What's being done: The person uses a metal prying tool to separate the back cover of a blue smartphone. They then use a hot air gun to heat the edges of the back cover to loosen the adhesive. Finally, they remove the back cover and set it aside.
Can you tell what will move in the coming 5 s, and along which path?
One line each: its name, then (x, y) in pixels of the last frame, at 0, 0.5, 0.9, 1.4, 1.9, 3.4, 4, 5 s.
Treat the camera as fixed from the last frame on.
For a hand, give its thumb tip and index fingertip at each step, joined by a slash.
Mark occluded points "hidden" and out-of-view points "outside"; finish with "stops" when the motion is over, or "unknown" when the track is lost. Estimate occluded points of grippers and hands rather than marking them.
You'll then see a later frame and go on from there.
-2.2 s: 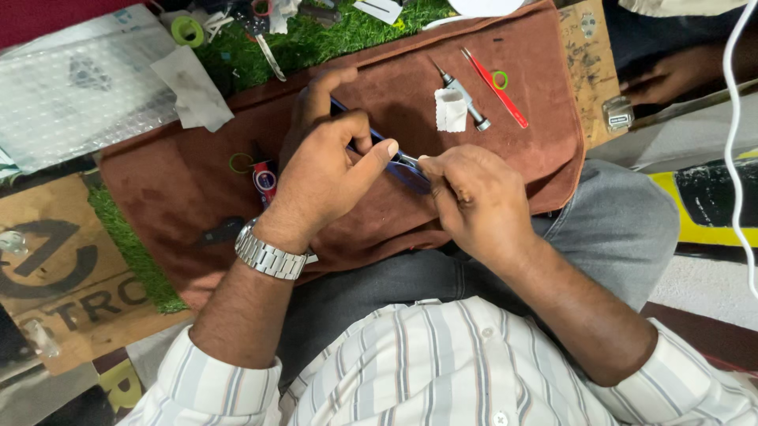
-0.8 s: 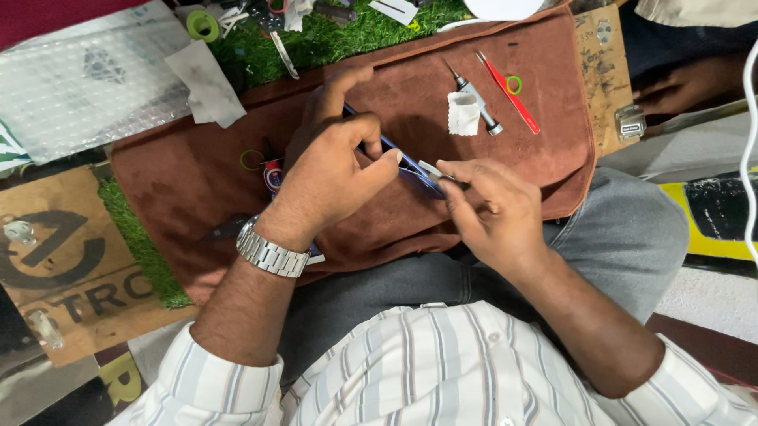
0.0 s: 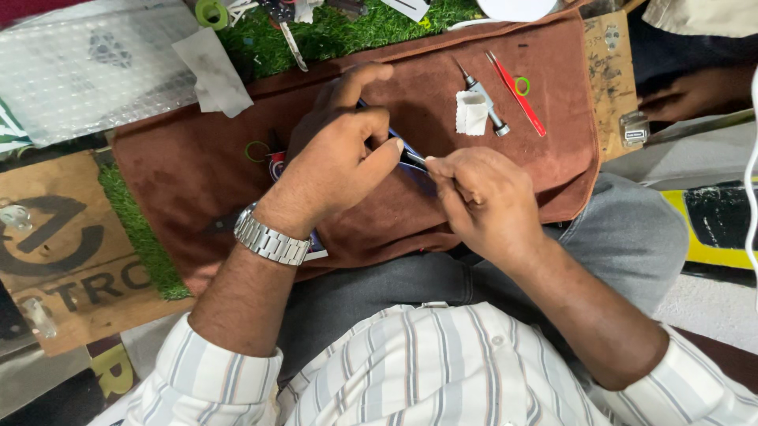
metal prying tool: (420, 162) (438, 174) (446, 172) (425, 171) (430, 170) (449, 174) (432, 169) (426, 184)
left hand: (399, 146)/(375, 155) (397, 151)/(366, 159) (397, 161)/(364, 161) (398, 155)/(360, 160) (398, 161)/(361, 166) (402, 158)/(362, 161) (407, 156)/(379, 153) (408, 168)/(378, 170)
right hand: (434, 174)/(439, 169) (456, 191)/(445, 175) (455, 184)/(461, 164) (438, 181)/(438, 173) (437, 174)/(432, 170) (461, 186)/(464, 174) (446, 177)/(442, 170) (443, 201)/(442, 191)

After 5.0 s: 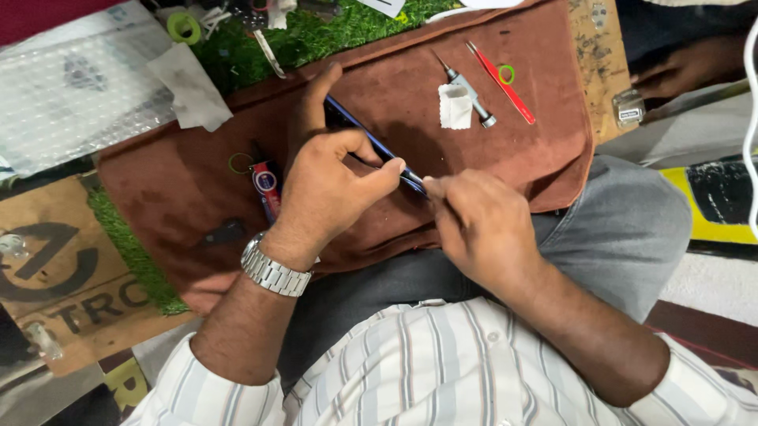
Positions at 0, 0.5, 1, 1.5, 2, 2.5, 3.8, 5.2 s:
metal prying tool: (418, 181) (424, 176) (418, 175) (432, 178) (432, 185) (434, 182) (437, 183) (439, 187)
right hand: (437, 196)/(434, 186) (443, 184)/(437, 176) (431, 187)/(429, 177) (443, 190)/(445, 180) (452, 207)/(444, 188) (448, 202)/(444, 185) (453, 194)/(451, 182) (449, 197)/(455, 187)

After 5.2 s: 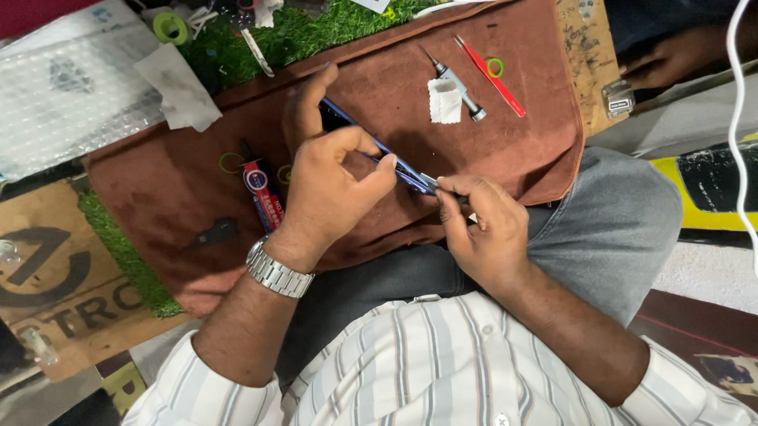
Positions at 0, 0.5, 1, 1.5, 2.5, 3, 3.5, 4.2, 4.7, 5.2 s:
left hand: (392, 161)/(372, 160) (394, 160)/(366, 171) (394, 158)/(365, 168) (398, 159)/(368, 172) (398, 160)/(366, 174) (395, 164)/(370, 177) (402, 159)/(365, 172) (396, 160)/(360, 176) stops
right hand: (443, 192)/(448, 182) (445, 192)/(449, 183) (439, 189)/(437, 175) (438, 181)/(430, 176) (441, 193)/(436, 178) (441, 196)/(437, 178) (447, 200)/(439, 183) (450, 192)/(451, 186) (444, 195)/(447, 192) (447, 198)/(443, 189)

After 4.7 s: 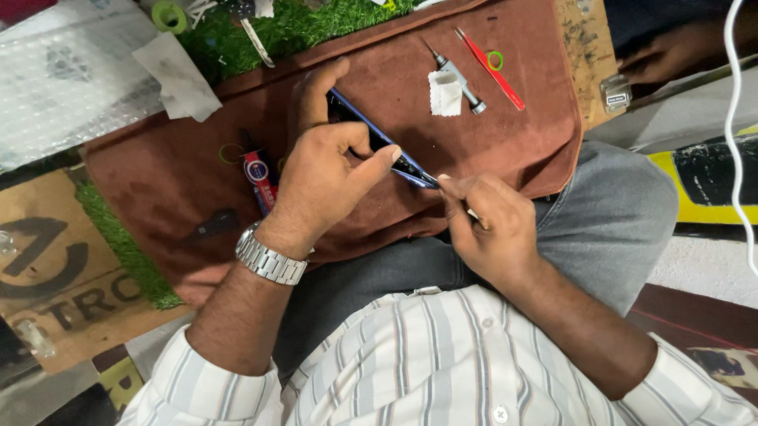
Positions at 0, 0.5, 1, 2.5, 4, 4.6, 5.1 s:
metal prying tool: (436, 181) (433, 183) (435, 181) (434, 182) (449, 184) (435, 202) (431, 199)
left hand: (392, 155)/(357, 175) (394, 158)/(361, 173) (395, 159)/(379, 162) (416, 169)/(373, 178) (411, 172)/(366, 183) (398, 182)/(363, 184) (397, 180)/(359, 189)
right hand: (443, 189)/(446, 186) (445, 192)/(442, 184) (444, 191)/(445, 184) (446, 193)/(445, 184) (454, 193)/(456, 179) (438, 205)/(447, 205) (436, 204)/(441, 203)

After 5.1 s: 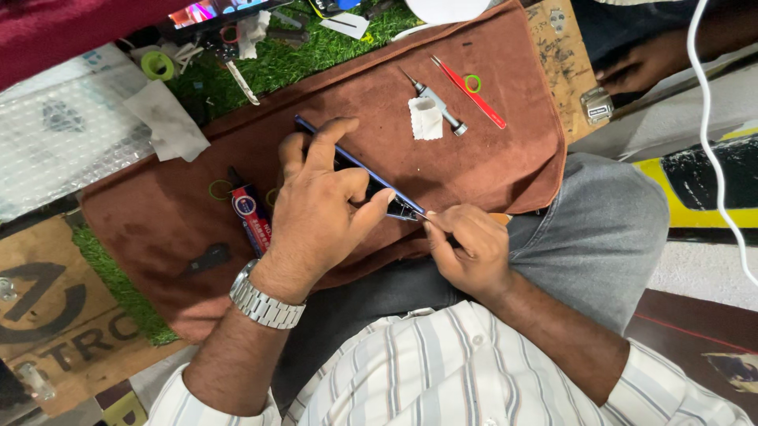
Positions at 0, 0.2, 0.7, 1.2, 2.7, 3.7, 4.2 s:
metal prying tool: (424, 218) (429, 222) (421, 218) (420, 213) (424, 214) (412, 208) (411, 209)

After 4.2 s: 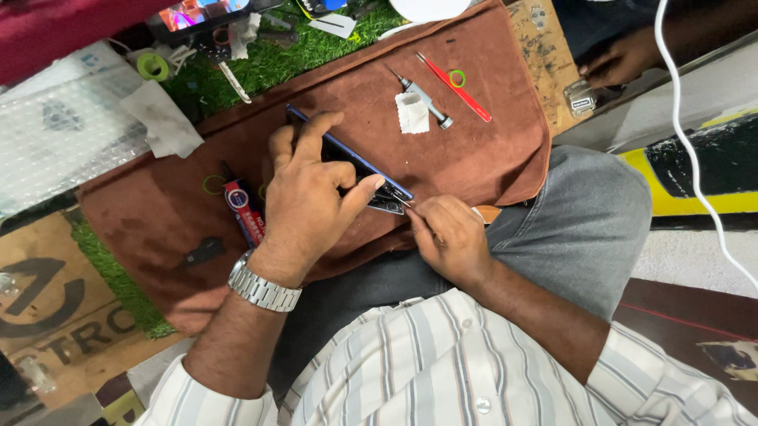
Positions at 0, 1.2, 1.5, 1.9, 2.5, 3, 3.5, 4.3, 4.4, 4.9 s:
blue smartphone: (349, 157) (340, 162) (350, 163) (353, 161) (349, 169) (390, 180) (393, 194) (395, 210) (395, 212) (392, 216)
metal prying tool: (405, 204) (407, 208) (407, 204) (411, 206) (460, 177) (459, 162) (431, 200) (418, 185) stops
left hand: (379, 188)/(345, 200) (370, 189)/(341, 190) (378, 190)/(350, 192) (383, 190)/(351, 194) (364, 222)/(355, 194) (372, 167)/(394, 173) (417, 200)/(378, 167) (411, 206)/(388, 129) (412, 204)/(388, 132) (410, 198)/(387, 139)
right hand: (412, 213)/(417, 212) (411, 214)/(418, 212) (411, 211)/(419, 211) (416, 213)/(421, 213) (460, 185)/(461, 186) (463, 181)/(460, 168) (420, 222)/(414, 186) (420, 235)/(415, 199) (424, 239)/(413, 200) (421, 240)/(408, 200)

